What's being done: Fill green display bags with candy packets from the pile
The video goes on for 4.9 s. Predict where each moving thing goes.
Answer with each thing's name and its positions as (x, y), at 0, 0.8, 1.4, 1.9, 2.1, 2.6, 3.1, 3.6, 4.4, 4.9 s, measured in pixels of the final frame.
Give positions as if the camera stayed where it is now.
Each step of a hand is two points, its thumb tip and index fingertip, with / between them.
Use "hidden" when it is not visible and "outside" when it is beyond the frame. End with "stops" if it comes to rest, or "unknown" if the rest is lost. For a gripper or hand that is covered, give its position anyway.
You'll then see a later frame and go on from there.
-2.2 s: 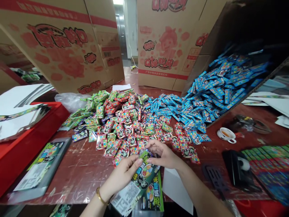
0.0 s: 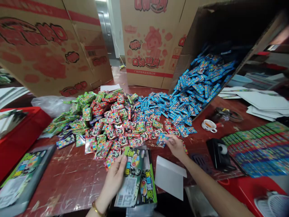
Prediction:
green display bag: (130, 178) (138, 193) (131, 215) (136, 213) (135, 215) (146, 192) (153, 191) (153, 191) (149, 202) (151, 208)
white sticker sheet: (170, 177) (170, 177) (170, 177) (170, 177) (170, 177) (171, 174) (174, 174) (172, 170) (168, 170) (163, 174)
blue candy packet: (162, 140) (138, 157) hidden hidden hidden hidden hidden hidden hidden hidden
left hand: (129, 157)/(131, 157) (129, 170)/(126, 158) (122, 179)/(122, 177) (126, 176)/(127, 176) (132, 179)/(129, 177) (150, 160)/(148, 157) (163, 164)/(163, 152) (164, 163)/(163, 152) (150, 164)/(151, 165) (147, 166)/(149, 170)
right hand: (165, 140)/(164, 137) (138, 166)/(139, 157) (132, 176)/(131, 174) (137, 171)/(135, 170) (137, 174)/(135, 174) (179, 164)/(176, 157) (178, 155)/(176, 154) (172, 151)/(173, 136) (167, 155)/(171, 140) (153, 166)/(157, 144)

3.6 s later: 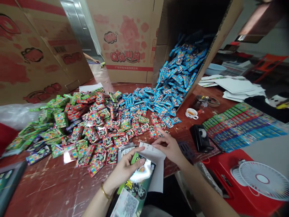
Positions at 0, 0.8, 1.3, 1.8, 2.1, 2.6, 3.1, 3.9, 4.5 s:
green display bag: (134, 190) (131, 201) (132, 208) (127, 183) (122, 168) (122, 207) outside outside outside
left hand: (144, 159)/(145, 148) (132, 163)/(133, 163) (127, 165)/(130, 169) (121, 153)/(111, 149) (106, 163)/(84, 148) (120, 190)/(113, 171) (101, 192)/(96, 190) outside/(66, 215) (74, 216)/(78, 215)
right hand: (154, 145)/(154, 130) (148, 151)/(151, 134) (134, 164)/(138, 141) (137, 154)/(134, 146) (143, 172)/(144, 151) (137, 162)/(143, 147) (119, 184)/(125, 168) (68, 211)/(80, 183) (74, 202)/(78, 201)

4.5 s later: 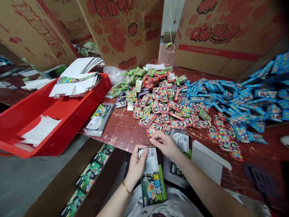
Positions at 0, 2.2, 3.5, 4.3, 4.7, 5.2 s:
green display bag: (182, 151) (182, 151) (180, 169) (176, 158) (171, 150) (179, 151)
right hand: (150, 142)/(151, 142) outside (192, 150)/(194, 157) (198, 147)/(191, 148) (176, 153)/(177, 156) (192, 139)/(182, 136)

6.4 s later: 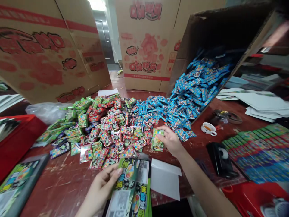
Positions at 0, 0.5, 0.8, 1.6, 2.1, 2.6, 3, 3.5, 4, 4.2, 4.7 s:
green display bag: (123, 189) (124, 206) (121, 202) hidden hidden hidden (112, 200) (113, 205) (118, 209) stops
green candy packet: (158, 140) (142, 171) hidden hidden hidden hidden hidden hidden hidden hidden hidden
red candy packet: hidden hidden hidden hidden hidden (133, 120) (125, 149) (136, 160) (130, 158) (139, 172) hidden
left hand: (122, 169)/(125, 167) (126, 177)/(131, 181) (125, 173)/(131, 173) unknown
right hand: (157, 134)/(156, 128) (135, 163)/(133, 168) (131, 175)/(135, 167) (139, 128)/(137, 117) (130, 119)/(132, 112) (132, 121)/(133, 115) (132, 148)/(137, 142) (143, 168)/(142, 165) (138, 159)/(135, 146) (143, 169)/(138, 161) (135, 173)/(136, 172)

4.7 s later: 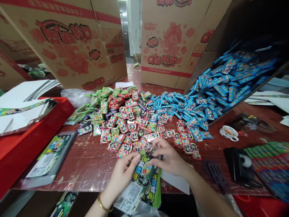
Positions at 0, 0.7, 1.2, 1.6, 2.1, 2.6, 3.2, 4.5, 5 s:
green display bag: (138, 183) (135, 169) (134, 162) (137, 165) (141, 169) (144, 171) (138, 166) (146, 200) (140, 206)
purple candy packet: hidden hidden (154, 114) (145, 107) (151, 140) (149, 140) hidden hidden hidden
blue candy packet: hidden hidden hidden hidden hidden hidden (155, 117) (149, 161) (135, 169)
left hand: (141, 158)/(145, 161) (131, 153)/(134, 154) (129, 150)/(133, 151) unknown
right hand: (153, 158)/(153, 157) (153, 118)/(156, 111) (152, 115)/(154, 112) (145, 107)/(148, 110) (157, 141)/(154, 135) (154, 144)/(153, 144) (152, 117)/(156, 114) (147, 164)/(144, 155) (141, 168)/(138, 168)

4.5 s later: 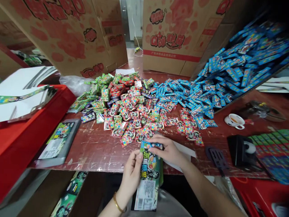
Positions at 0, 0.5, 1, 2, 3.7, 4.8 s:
green display bag: (149, 180) (143, 185) (141, 187) (142, 184) (171, 168) (167, 178)
blue candy packet: (151, 146) (137, 153) hidden hidden hidden hidden
left hand: (143, 154)/(145, 152) (137, 158)/(136, 151) (132, 159)/(132, 157) (137, 157)/(133, 154) (184, 148)/(183, 135) (170, 146)/(167, 142)
right hand: (150, 149)/(147, 140) (144, 153)/(140, 152) (142, 157)/(146, 146) (138, 153)/(137, 153) (205, 124)/(209, 115) (179, 138)/(182, 124)

